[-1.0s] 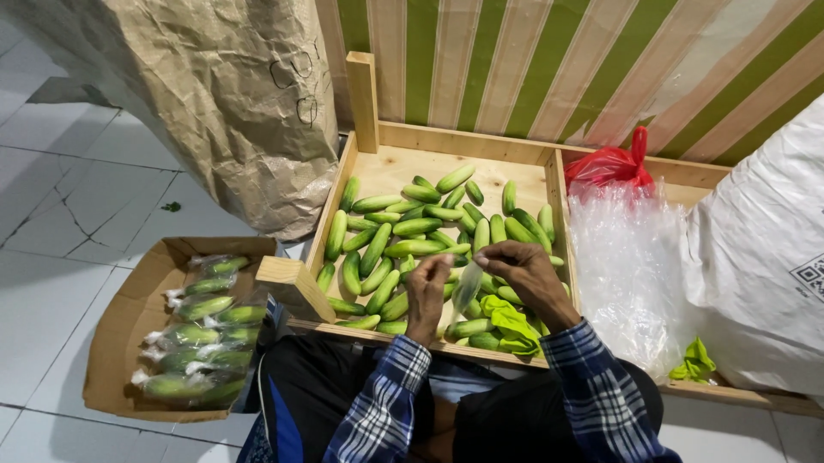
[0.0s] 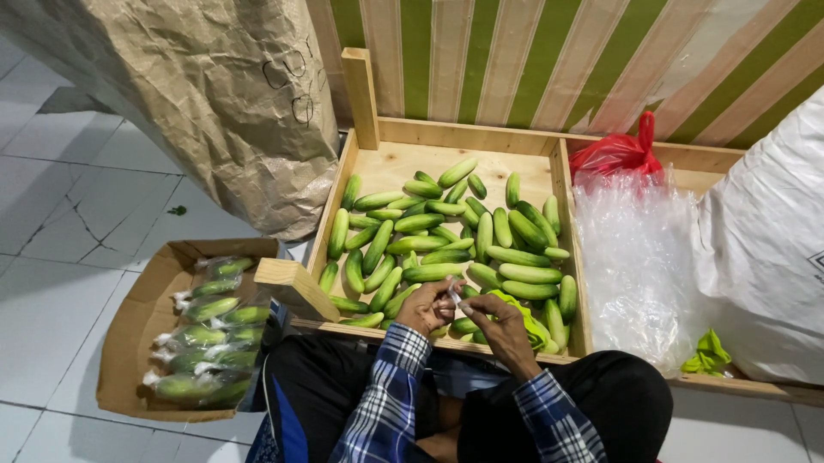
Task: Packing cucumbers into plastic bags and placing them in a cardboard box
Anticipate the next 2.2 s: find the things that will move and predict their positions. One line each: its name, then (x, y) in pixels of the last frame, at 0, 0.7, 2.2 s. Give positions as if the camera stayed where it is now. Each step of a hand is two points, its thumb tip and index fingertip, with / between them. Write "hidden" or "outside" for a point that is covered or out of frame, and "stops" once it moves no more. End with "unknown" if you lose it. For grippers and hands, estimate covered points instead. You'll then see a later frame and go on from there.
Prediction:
left hand: (455, 274)/(462, 284) (453, 284)/(459, 284) (441, 304)/(437, 303)
right hand: (461, 309)/(461, 299) (455, 303)/(452, 295) (447, 301)/(444, 294)

